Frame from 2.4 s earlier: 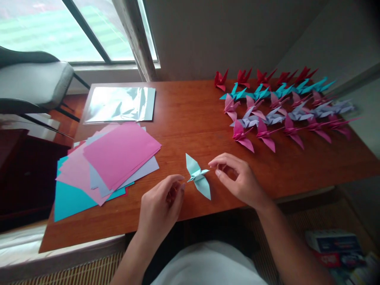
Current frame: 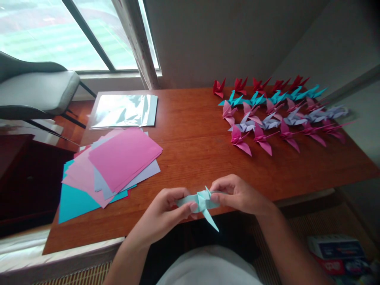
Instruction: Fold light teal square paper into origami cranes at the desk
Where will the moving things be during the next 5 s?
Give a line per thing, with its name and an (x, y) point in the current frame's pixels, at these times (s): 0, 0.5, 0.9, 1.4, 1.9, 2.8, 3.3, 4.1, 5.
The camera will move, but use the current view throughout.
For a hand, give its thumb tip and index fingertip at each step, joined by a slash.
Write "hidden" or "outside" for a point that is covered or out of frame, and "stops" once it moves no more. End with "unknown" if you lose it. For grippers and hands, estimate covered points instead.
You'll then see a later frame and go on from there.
light teal origami crane: (203, 201) (209, 206) (205, 204) (208, 195) (208, 195) (212, 178) (206, 173) (205, 173) (242, 173)
left hand: (201, 206)/(195, 216) (190, 217)/(182, 228) (186, 215)/(179, 226) (183, 205)/(181, 216) (179, 202)/(176, 217) (191, 183)/(187, 198) (186, 176)/(185, 178) (187, 179)/(190, 170) (178, 177)/(183, 171)
right hand: (209, 200)/(211, 204) (230, 202)/(229, 207) (227, 195)/(230, 203) (240, 184)/(232, 197) (242, 181)/(238, 196) (236, 165)/(237, 180) (224, 165)/(225, 173) (221, 173)/(217, 169) (249, 182)/(251, 184)

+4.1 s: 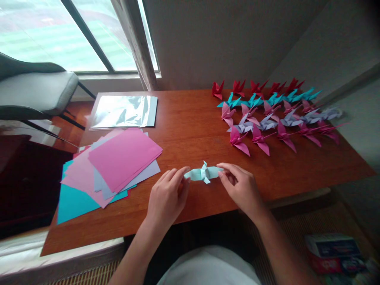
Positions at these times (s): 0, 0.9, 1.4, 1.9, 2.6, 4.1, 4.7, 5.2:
light teal origami crane: (205, 173) (240, 172) (255, 164) (255, 161) (257, 158) (255, 153) stops
left hand: (187, 179)/(190, 170) (178, 176)/(182, 171) stops
right hand: (221, 173)/(217, 169) (247, 181)/(249, 183) (260, 171)/(264, 175) (256, 169)/(265, 168) (256, 165)/(259, 169) (256, 161)/(261, 167) (255, 161)/(261, 167) (261, 165)/(267, 165)

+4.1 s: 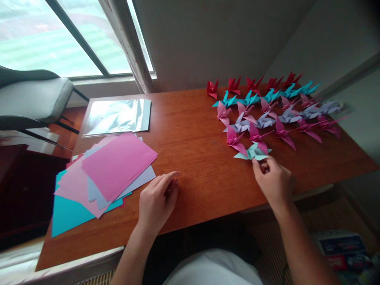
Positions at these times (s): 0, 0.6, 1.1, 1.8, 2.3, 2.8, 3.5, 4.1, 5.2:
clear plastic pack of origami paper: (118, 116) (118, 116) (118, 116) (118, 116) (118, 116) (118, 116) (118, 116) (117, 116) (124, 121)
left hand: (176, 182)/(179, 176) (176, 181)/(179, 176) (176, 182)/(180, 177) (176, 182)/(180, 177) (176, 182)/(180, 177) (175, 180)/(180, 177) (140, 135)/(139, 129) (148, 130)/(145, 132) (150, 128)/(153, 129)
right hand: (255, 161)/(260, 168) (254, 161)/(260, 167) (260, 166)/(266, 165) (219, 181)/(221, 187) (206, 179)/(208, 186) (199, 175)/(202, 182) stops

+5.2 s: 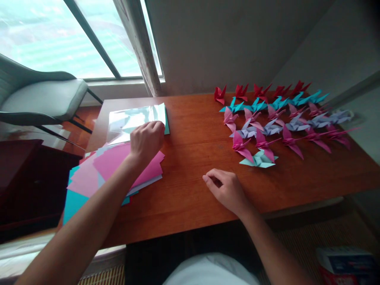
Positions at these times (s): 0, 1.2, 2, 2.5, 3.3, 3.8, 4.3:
light teal square paper sheet: (151, 116) (155, 112) (201, 183) (204, 189) (196, 188) (203, 193) (199, 199)
left hand: (159, 129)/(161, 130) (154, 129)/(155, 126) (172, 152)/(173, 138) (208, 241)/(210, 201) (185, 209)/(196, 203) (173, 195)/(168, 182) (189, 195)/(191, 186)
right hand: (205, 178)/(207, 185) (169, 128)/(170, 133) (215, 166)/(210, 161) (216, 173)/(213, 167) (212, 204)/(206, 193) (222, 177)/(221, 176) (221, 179)/(221, 175)

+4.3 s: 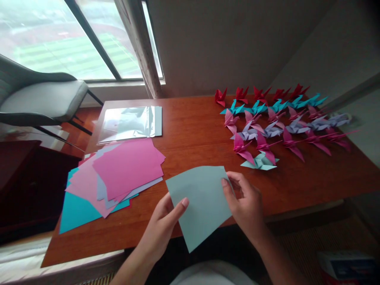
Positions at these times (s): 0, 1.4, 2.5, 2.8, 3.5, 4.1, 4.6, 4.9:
light teal square paper sheet: (201, 202) (197, 175) (191, 192) (190, 192) (192, 197) (204, 195) (212, 209) (213, 208)
left hand: (190, 198)/(192, 189) (169, 179)/(188, 167) (201, 191)/(200, 187) (209, 198)/(204, 187) (207, 197)/(199, 180) (205, 198)/(201, 180) (206, 197)/(205, 194) (212, 193)/(207, 198)
right hand: (223, 182)/(223, 177) (204, 201)/(191, 195) (213, 193)/(211, 194) (213, 191)/(213, 195) (210, 191)/(211, 194) (223, 184)/(223, 190) (215, 190)/(214, 196) (214, 188)/(215, 195)

